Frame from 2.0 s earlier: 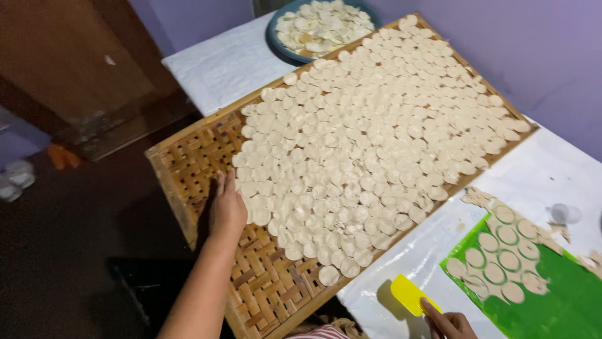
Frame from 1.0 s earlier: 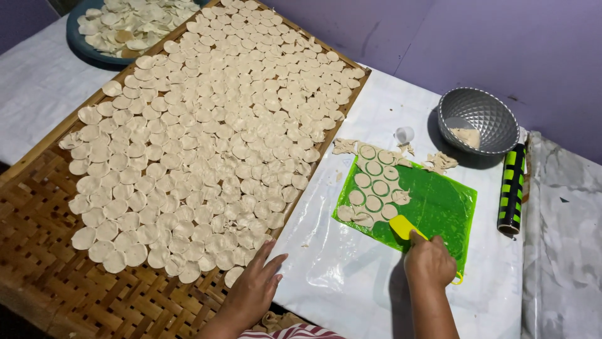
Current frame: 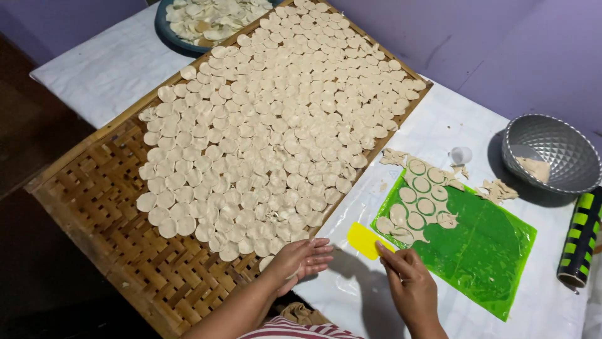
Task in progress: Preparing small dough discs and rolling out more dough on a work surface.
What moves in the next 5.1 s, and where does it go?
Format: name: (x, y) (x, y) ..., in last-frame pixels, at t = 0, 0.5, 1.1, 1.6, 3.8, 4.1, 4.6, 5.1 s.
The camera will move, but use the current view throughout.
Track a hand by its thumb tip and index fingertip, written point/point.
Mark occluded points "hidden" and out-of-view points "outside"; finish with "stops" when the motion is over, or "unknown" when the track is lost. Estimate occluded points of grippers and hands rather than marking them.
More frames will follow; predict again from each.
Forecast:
yellow spatula: (374, 247) (418, 252) (423, 263) (421, 261) (404, 237) (409, 242) (476, 253) (460, 241)
small dough disc: (412, 233) (402, 234) hidden hidden (127, 189) (143, 184) stops
left hand: (311, 241)/(326, 242) (327, 250)/(333, 244) (394, 220)/(403, 215) (399, 218)/(398, 214) (129, 191)/(119, 168) (162, 197)/(145, 172) (324, 251)/(337, 238) (324, 255)/(335, 245)
right hand: (383, 264)/(379, 244) (419, 271)/(421, 253) (424, 279)/(429, 263) (421, 280)/(427, 263) (410, 252)/(410, 240) (415, 260)/(418, 245) (478, 266)/(482, 256) (467, 252)/(468, 243)

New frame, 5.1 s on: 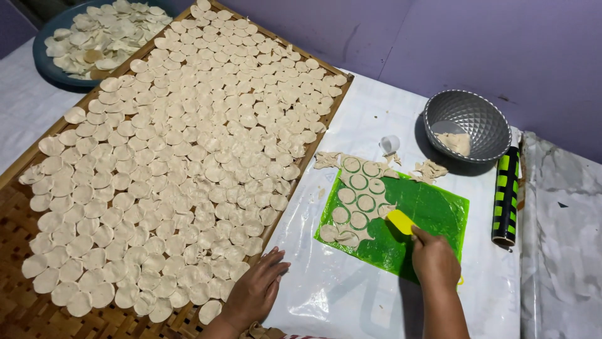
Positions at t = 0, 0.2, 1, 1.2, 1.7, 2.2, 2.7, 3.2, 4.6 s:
yellow spatula: (407, 227) (392, 222) (392, 221) (383, 228) (396, 244) (394, 217) (390, 208) (401, 189) (407, 235)
right hand: (415, 237)/(415, 228) (402, 233)/(401, 227) (400, 238)/(400, 226) (394, 245)/(392, 232) (406, 257)/(399, 240) (402, 231)/(400, 218) (405, 216)/(398, 203) (412, 196)/(404, 190) (419, 249)/(414, 238)

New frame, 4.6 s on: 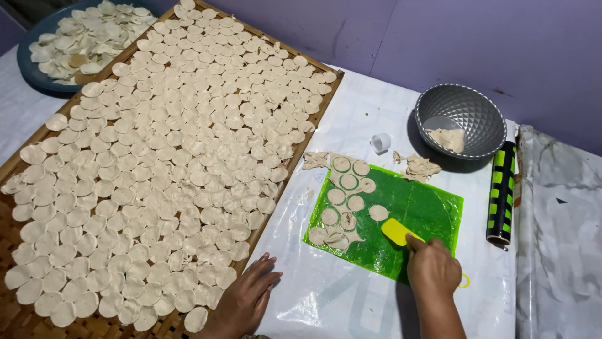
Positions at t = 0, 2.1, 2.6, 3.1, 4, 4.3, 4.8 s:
yellow spatula: (404, 236) hidden hidden (319, 246) (385, 204) (394, 205) (369, 201)
small dough disc: (378, 213) (18, 276) (6, 261) outside stops
left hand: (270, 288)/(278, 274) (40, 262)/(39, 257) (25, 249)/(24, 245) (12, 265)/outside (252, 285)/(259, 269) (250, 288)/(260, 275) (251, 291)/(259, 277)

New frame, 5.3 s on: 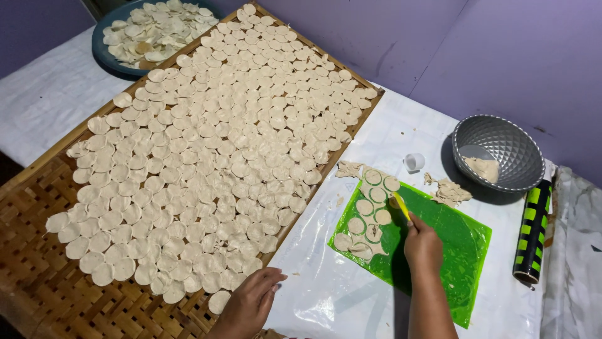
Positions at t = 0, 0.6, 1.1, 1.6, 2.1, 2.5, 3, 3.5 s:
yellow spatula: (403, 208) (408, 213) (404, 214) (400, 209) (414, 226) (411, 221) (413, 218) (412, 213)
right hand: (410, 223)/(409, 215) (411, 223)/(414, 218) (412, 231)/(404, 217) (411, 225)/(401, 211) (428, 237)/(417, 227) (422, 232)/(413, 224) (424, 237)/(417, 219) (420, 234)/(414, 215)

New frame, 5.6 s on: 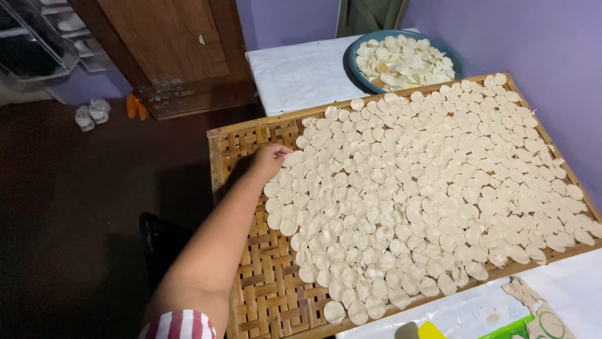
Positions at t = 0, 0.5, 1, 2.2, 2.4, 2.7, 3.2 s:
small dough disc: (289, 158) (283, 154) hidden (274, 146) stops
left hand: (285, 155)/(290, 151) (274, 153)/(285, 146) (292, 170)/(295, 145) (391, 338)/(408, 335) (393, 331)/(408, 328) (399, 327)/(409, 321) (394, 330)/(404, 326)

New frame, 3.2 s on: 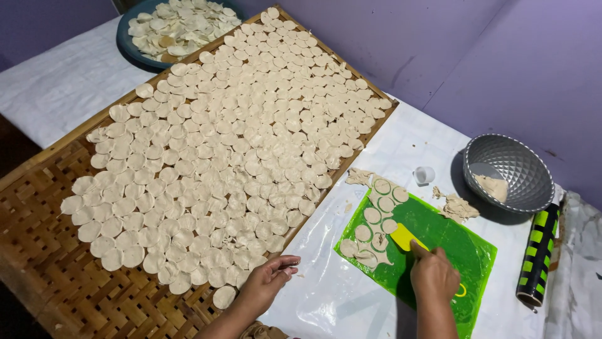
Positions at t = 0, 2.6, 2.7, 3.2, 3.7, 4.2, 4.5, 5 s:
yellow spatula: (409, 241) hidden (323, 245) (401, 240) (392, 229) (389, 251) (407, 242) (382, 257)
small dough disc: (389, 226) (68, 257) stops
left hand: (290, 271)/(298, 261) (75, 265)/(40, 248) (104, 255)/(69, 242) (274, 280)/(282, 260) (298, 302)/(292, 301) (298, 296)/(294, 296) (299, 295)/(294, 295) (299, 290)/(293, 293)

